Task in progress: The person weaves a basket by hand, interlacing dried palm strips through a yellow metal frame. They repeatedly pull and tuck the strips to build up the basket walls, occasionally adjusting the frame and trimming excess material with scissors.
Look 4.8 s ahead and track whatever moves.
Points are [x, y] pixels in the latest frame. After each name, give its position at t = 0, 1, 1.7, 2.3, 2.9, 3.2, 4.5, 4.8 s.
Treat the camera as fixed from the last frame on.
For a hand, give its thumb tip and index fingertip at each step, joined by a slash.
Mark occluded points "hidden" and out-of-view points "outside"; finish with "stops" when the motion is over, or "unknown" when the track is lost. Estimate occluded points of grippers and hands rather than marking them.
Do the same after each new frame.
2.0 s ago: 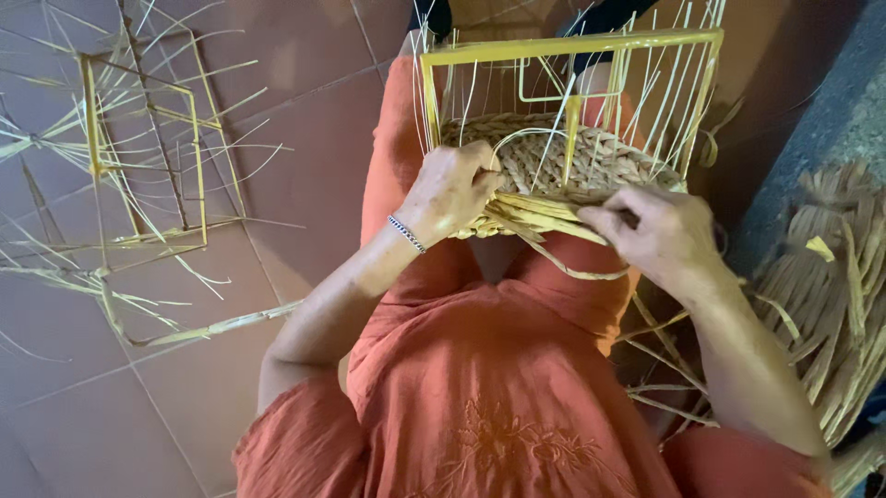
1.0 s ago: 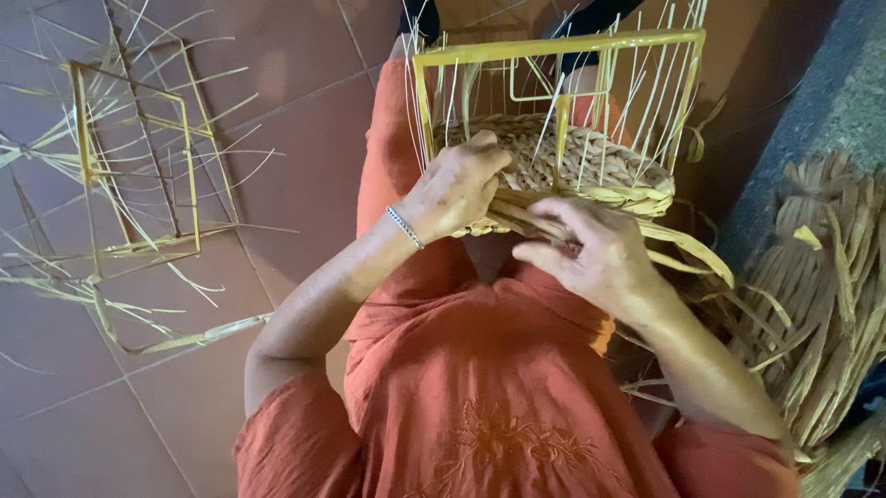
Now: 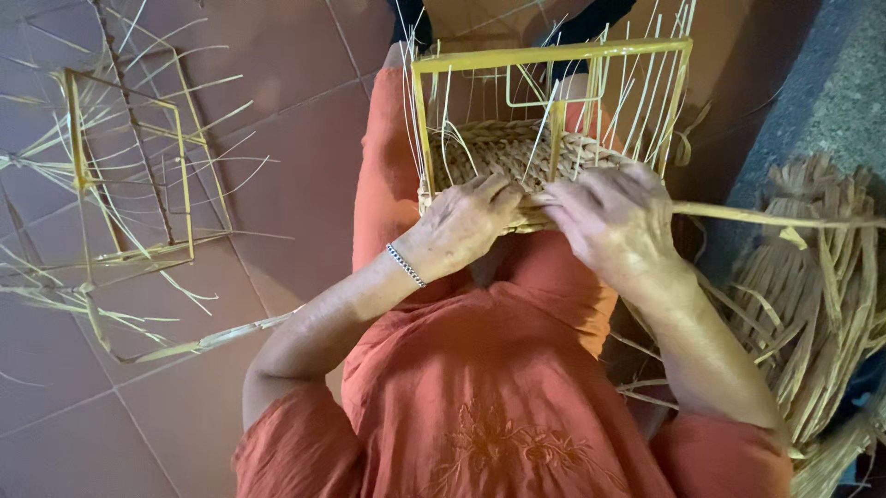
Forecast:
partly woven basket on yellow metal frame: [543, 136] [538, 137] [535, 133] [529, 135] [528, 134] [528, 136] [518, 134] [519, 132]
dried palm weaving strip: [720, 213] [656, 126] [663, 175] [669, 220] [654, 195] [650, 194] [529, 83] [517, 66]
left hand: [509, 216]/[509, 199] [497, 199]/[498, 184] [499, 207]/[502, 199] [502, 168]/[494, 149] [500, 176]/[509, 161] [505, 197]/[520, 173] [532, 180]/[512, 161] [551, 197]/[510, 191]
right hand: [544, 202]/[551, 183] [504, 221]/[496, 213] [522, 196]/[546, 177] [527, 200]/[560, 200] [540, 246]/[562, 242] [573, 242]/[557, 234] [552, 161]/[547, 137] [542, 155]/[528, 132]

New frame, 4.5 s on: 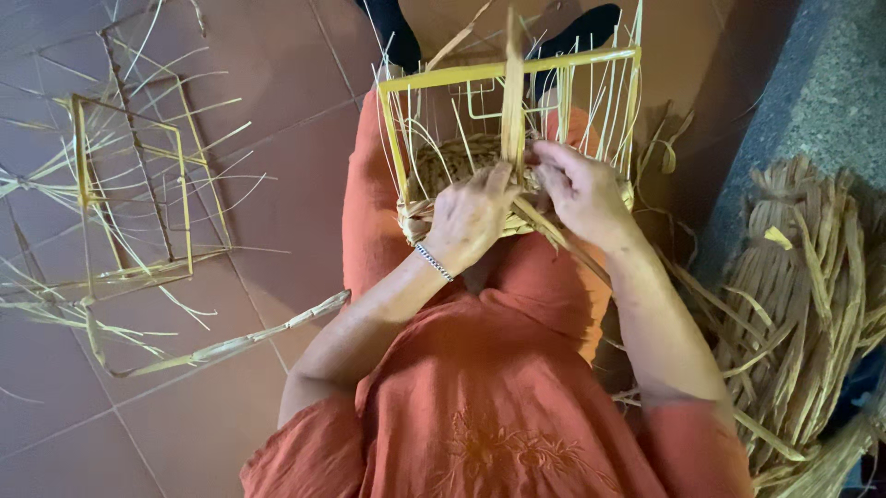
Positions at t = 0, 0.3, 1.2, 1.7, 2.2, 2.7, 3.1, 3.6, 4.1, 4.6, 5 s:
partly woven basket on yellow metal frame: [507, 145] [508, 144] [515, 146] [490, 145] [478, 147] [481, 142] stops
dried palm weaving strip: [515, 97] [503, 81] [533, 128] [446, 127] [493, 165] [602, 226] [564, 215] [625, 253] [635, 129] [601, 132] [603, 110]
left hand: [521, 189]/[501, 171] [540, 205]/[501, 200] [401, 158]/[399, 161] [372, 146]/[369, 159] [358, 153]/[356, 160] [361, 153]/[343, 134] [491, 178]/[491, 171] [488, 198]/[509, 175] [491, 198]/[501, 175] [487, 197]/[480, 183] [499, 190]/[502, 183]
right hand: [541, 170]/[534, 148] [531, 165]/[516, 144] [583, 157]/[576, 159] [576, 198]/[564, 204] [651, 224]/[628, 237] [717, 247]/[699, 249] [595, 261]/[614, 252] [528, 224]/[536, 209] [535, 205]/[544, 204] [506, 196]/[515, 180] [514, 218]/[510, 215]

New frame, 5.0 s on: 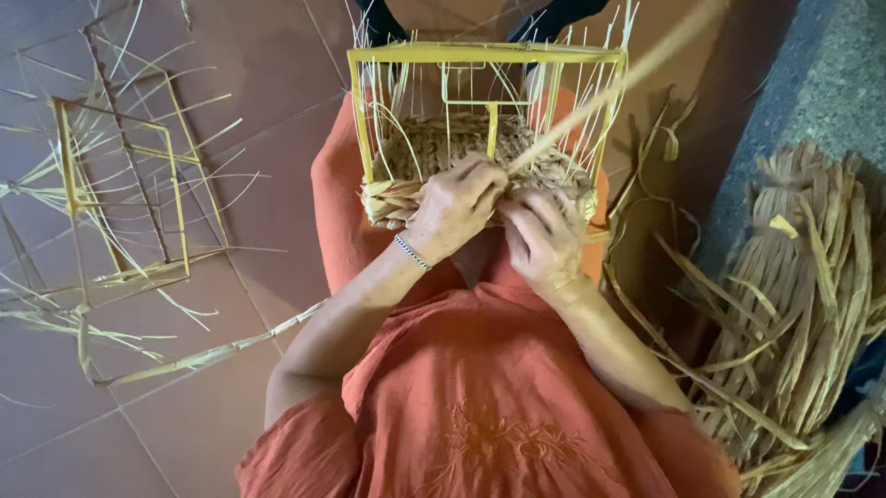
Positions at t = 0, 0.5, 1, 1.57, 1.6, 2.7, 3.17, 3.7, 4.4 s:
dried palm weaving strip: [602, 100] [649, 129] [642, 167] [570, 201] [570, 200] [612, 210] [610, 205] hidden hidden
left hand: [497, 184]/[500, 176] [497, 201]/[500, 192] [496, 187]/[494, 182] [493, 165]/[518, 132] [492, 167]/[515, 134] [513, 167]/[511, 166] [506, 169]/[515, 143] [518, 224]/[524, 189] [515, 199]/[519, 185]
right hand: [512, 212]/[509, 209] [522, 180]/[545, 158] [532, 195]/[553, 193] [592, 207]/[614, 207] [591, 208]/[613, 205] [538, 277]/[567, 226] [550, 261]/[557, 246] [577, 176]/[582, 178] [546, 192]/[567, 177]

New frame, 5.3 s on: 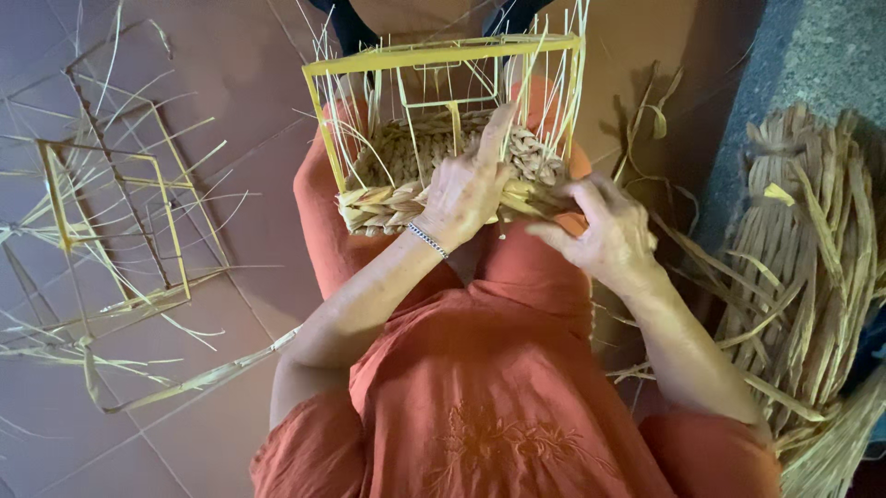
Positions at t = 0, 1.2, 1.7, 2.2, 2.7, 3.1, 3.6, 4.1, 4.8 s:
partly woven basket on yellow metal frame: [448, 136] [439, 135] [433, 135] [434, 137] [417, 135] [414, 136] [416, 136] [431, 134] [428, 139]
long pale dried palm strip: hidden hidden hidden hidden hidden [781, 278] [753, 174] [718, 229] [696, 237]
left hand: [504, 170]/[502, 113] [500, 169]/[494, 146] [515, 185]/[523, 170] [512, 176]/[509, 163] [489, 176]/[484, 171] [490, 183]/[480, 176] [499, 189]/[491, 181] [502, 200]/[502, 196] [508, 188]/[501, 185]
right hand: [538, 226]/[563, 194] [538, 181]/[539, 174] [548, 174]/[551, 170] [553, 177]/[563, 182] [566, 188]/[568, 189] [775, 188]/[778, 182] [746, 165]/[747, 159] [549, 188]/[570, 185] [529, 193]/[547, 184]

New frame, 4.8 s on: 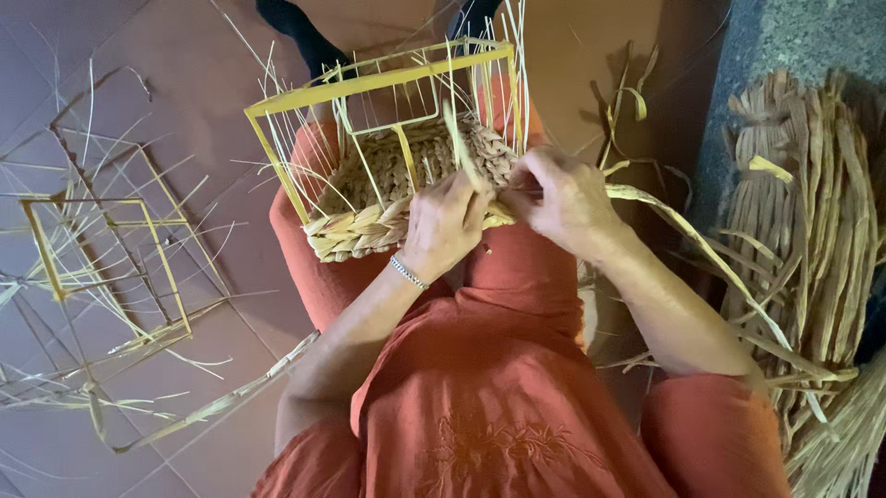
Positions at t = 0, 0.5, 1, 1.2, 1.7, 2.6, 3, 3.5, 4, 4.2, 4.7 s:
partly woven basket on yellow metal frame: [399, 152] [396, 153] [398, 154] [398, 151] [397, 152] [391, 151] [392, 149] [387, 150] [378, 150] stops
long pale dried palm strip: [678, 221] [682, 214] [683, 216] [697, 233] [702, 245] [581, 222] [599, 218] [596, 220] [600, 190] [587, 235] [589, 236]
thin yellowish dried palm strip: hidden hidden hidden hidden hidden hidden hidden hidden hidden [601, 162] [588, 175]
left hand: [486, 190]/[478, 189] [485, 178]/[477, 124] [500, 192]/[507, 180] [506, 201]/[510, 175] [496, 165]/[492, 145] [508, 177]/[507, 177] [511, 179]/[507, 177] [512, 182]/[507, 179] [506, 185]/[499, 183] [501, 190]/[493, 186] [491, 207]/[486, 198]
right hand: [507, 194]/[522, 183] [538, 244]/[529, 239] [587, 231]/[582, 223] [574, 168]/[584, 163] [539, 133]/[525, 129] [592, 137]/[593, 137] [659, 125]/[644, 125] [593, 226]/[606, 204] [623, 191]/[621, 189] [599, 234]/[593, 238] [564, 218]/[571, 217]

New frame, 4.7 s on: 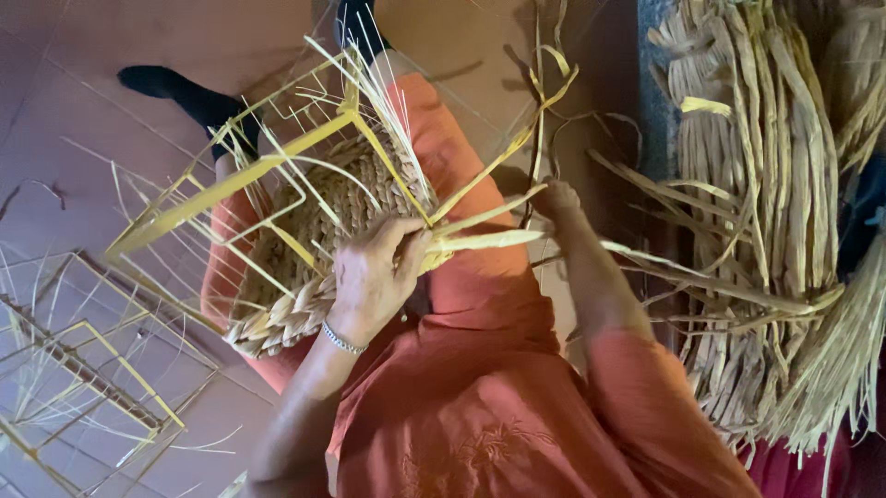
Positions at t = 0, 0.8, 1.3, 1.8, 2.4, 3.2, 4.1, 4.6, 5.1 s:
partly woven basket on yellow metal frame: [291, 221] [291, 223] [303, 220] [303, 220] [301, 221] [307, 208] [300, 221] stops
long pale dried palm strip: [533, 237] [566, 223] [522, 224] [522, 224] [515, 221] [534, 222] [524, 255] [547, 180] [570, 226]
thin yellowish dried palm strip: [539, 138] [666, 131] [624, 196] [597, 202] [624, 225] [627, 164] [506, 256] [591, 271] [603, 269]
left hand: [425, 235]/[417, 228] [418, 238]/[411, 219] [464, 303]/[456, 276] [452, 310]/[449, 297] [379, 262]/[382, 253] [423, 206]/[423, 183] [427, 251]/[440, 232] [409, 254]/[427, 235] [412, 251]/[428, 232]
right hand: [527, 189]/[534, 184] [685, 122]/[684, 121] [620, 191]/[613, 192] [593, 215]/[590, 227] [521, 220]/[532, 201] [524, 144]/[516, 139] [481, 262]/[478, 269] [495, 216]/[492, 208] [491, 242]/[498, 210]

